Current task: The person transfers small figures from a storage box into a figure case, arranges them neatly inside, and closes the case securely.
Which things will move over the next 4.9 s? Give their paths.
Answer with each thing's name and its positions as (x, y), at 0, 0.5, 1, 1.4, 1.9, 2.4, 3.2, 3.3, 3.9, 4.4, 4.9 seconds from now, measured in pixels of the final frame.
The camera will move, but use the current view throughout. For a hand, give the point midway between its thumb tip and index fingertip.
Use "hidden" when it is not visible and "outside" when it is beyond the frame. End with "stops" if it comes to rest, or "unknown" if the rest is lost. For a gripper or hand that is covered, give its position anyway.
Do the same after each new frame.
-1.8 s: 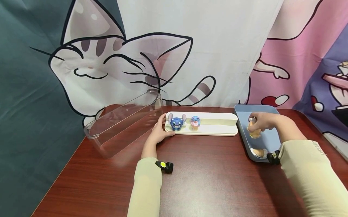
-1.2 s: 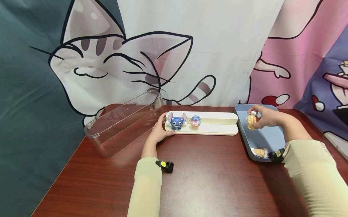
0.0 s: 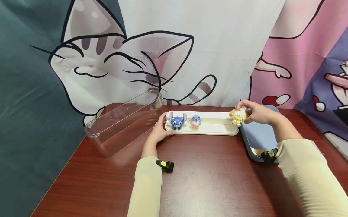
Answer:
yellow animal figure: (238, 116) (232, 118) (223, 121) (218, 123) (213, 124) stops
right hand: (242, 117) (235, 119) (228, 122) (222, 123) (218, 123) (214, 123) (212, 121) (213, 121) (212, 121) (229, 117) (264, 148)

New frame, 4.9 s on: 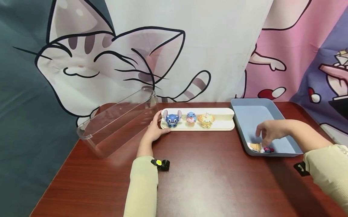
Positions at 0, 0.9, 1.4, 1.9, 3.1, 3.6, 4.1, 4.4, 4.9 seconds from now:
red, white and blue ice cream figure: (261, 148) (255, 139) (251, 136) (249, 135) (249, 120) (241, 116) (239, 114) (236, 114) (231, 112)
right hand: (260, 143) (257, 136) (252, 135) (249, 138) (247, 122) (241, 119) (238, 117) (235, 116) (230, 116)

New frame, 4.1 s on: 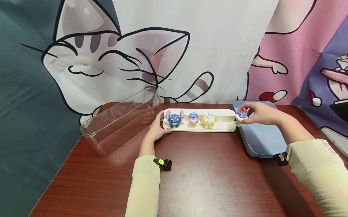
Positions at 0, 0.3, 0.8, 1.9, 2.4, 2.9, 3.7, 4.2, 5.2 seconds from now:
red, white and blue ice cream figure: (241, 115) (238, 115) (234, 113) (226, 117) stops
clear plastic case cover: (122, 121) (122, 121) (122, 121) (122, 121) (122, 121) (122, 121) (122, 121) (122, 121) (130, 114)
right hand: (240, 118) (237, 117) (232, 117) (226, 121) (225, 121) (227, 117) (231, 112) (240, 108) (242, 107)

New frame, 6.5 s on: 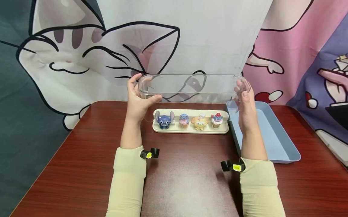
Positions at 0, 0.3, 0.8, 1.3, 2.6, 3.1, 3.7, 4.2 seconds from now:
clear plastic case cover: (194, 98) (194, 100) (194, 102) (193, 105) (193, 107) (192, 111) (191, 111) (187, 111)
left hand: (149, 85) (152, 88) (155, 89) (157, 92) (158, 95) (158, 99) (158, 100) (155, 98)
right hand: (243, 84) (243, 85) (240, 87) (238, 90) (235, 95) (232, 98) (231, 99) (227, 100)

